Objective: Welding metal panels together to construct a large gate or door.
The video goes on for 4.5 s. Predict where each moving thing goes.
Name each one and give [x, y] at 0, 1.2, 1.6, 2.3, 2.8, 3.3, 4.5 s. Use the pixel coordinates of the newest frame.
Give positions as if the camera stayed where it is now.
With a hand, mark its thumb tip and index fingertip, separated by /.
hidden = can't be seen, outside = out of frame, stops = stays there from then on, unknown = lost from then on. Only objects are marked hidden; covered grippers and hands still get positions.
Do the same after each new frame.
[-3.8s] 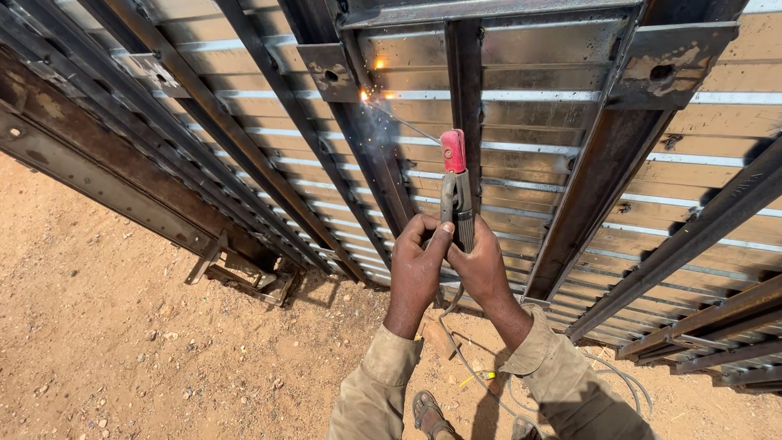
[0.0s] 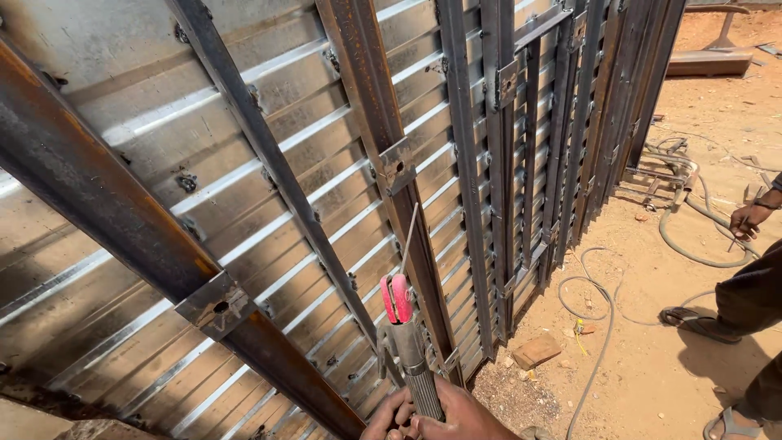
red-tipped electrode holder with welding rod: [408, 347] [370, 284] stops
left hand: [395, 432]/[396, 398] [390, 316]/[398, 302] [388, 316]/[395, 298] [389, 316]/[396, 298] [390, 315]/[398, 297] stops
right hand: outside/[416, 417] [386, 324]/[397, 293] [388, 325]/[401, 295] stops

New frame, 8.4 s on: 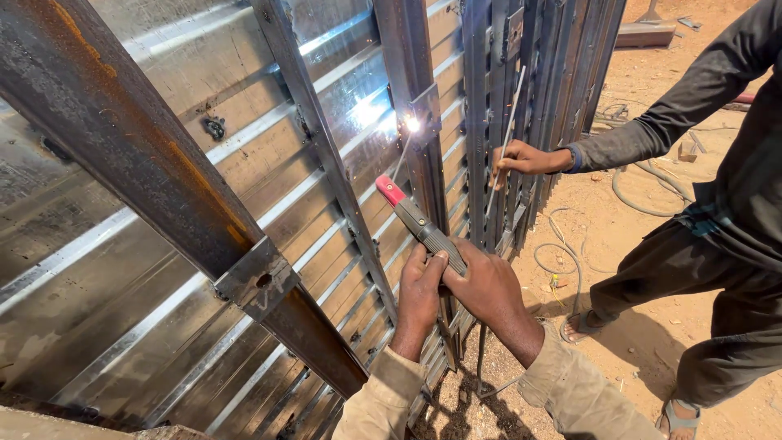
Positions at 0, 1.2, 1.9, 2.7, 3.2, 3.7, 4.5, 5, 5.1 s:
left hand: [442, 253]/[448, 246] [442, 252]/[449, 244] [444, 250]/[451, 245] [444, 249]/[451, 247] [445, 247]/[452, 248] [448, 245]/[454, 244] [450, 244]/[456, 243] stops
right hand: [441, 264]/[452, 237] [444, 262]/[451, 239] [445, 260]/[452, 238] [448, 259]/[455, 237] [446, 257]/[454, 234] [448, 255]/[455, 233] stops

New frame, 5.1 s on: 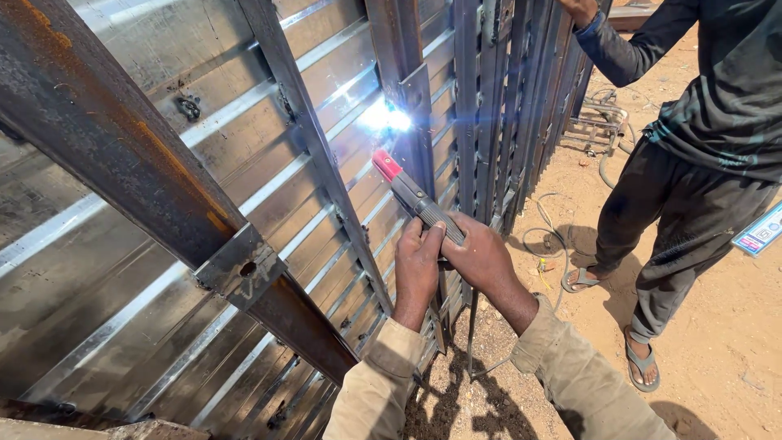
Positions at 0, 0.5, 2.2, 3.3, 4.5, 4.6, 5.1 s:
red-tipped electrode holder with welding rod: [418, 198] [420, 197] [423, 197] [578, 334] [531, 125] [525, 105] [492, 98]
left hand: [441, 224]/[444, 226] [442, 224]/[446, 226] [443, 224]/[449, 224] [484, 382]/[476, 376] [548, 183]/[535, 189] [557, 146]/[530, 152] [532, 121]/[500, 128]
right hand: [439, 236]/[444, 216] [440, 237]/[444, 219] [442, 233]/[445, 213] [584, 354]/[569, 365] [572, 139]/[532, 150] [565, 122]/[524, 134] [524, 116]/[503, 125]

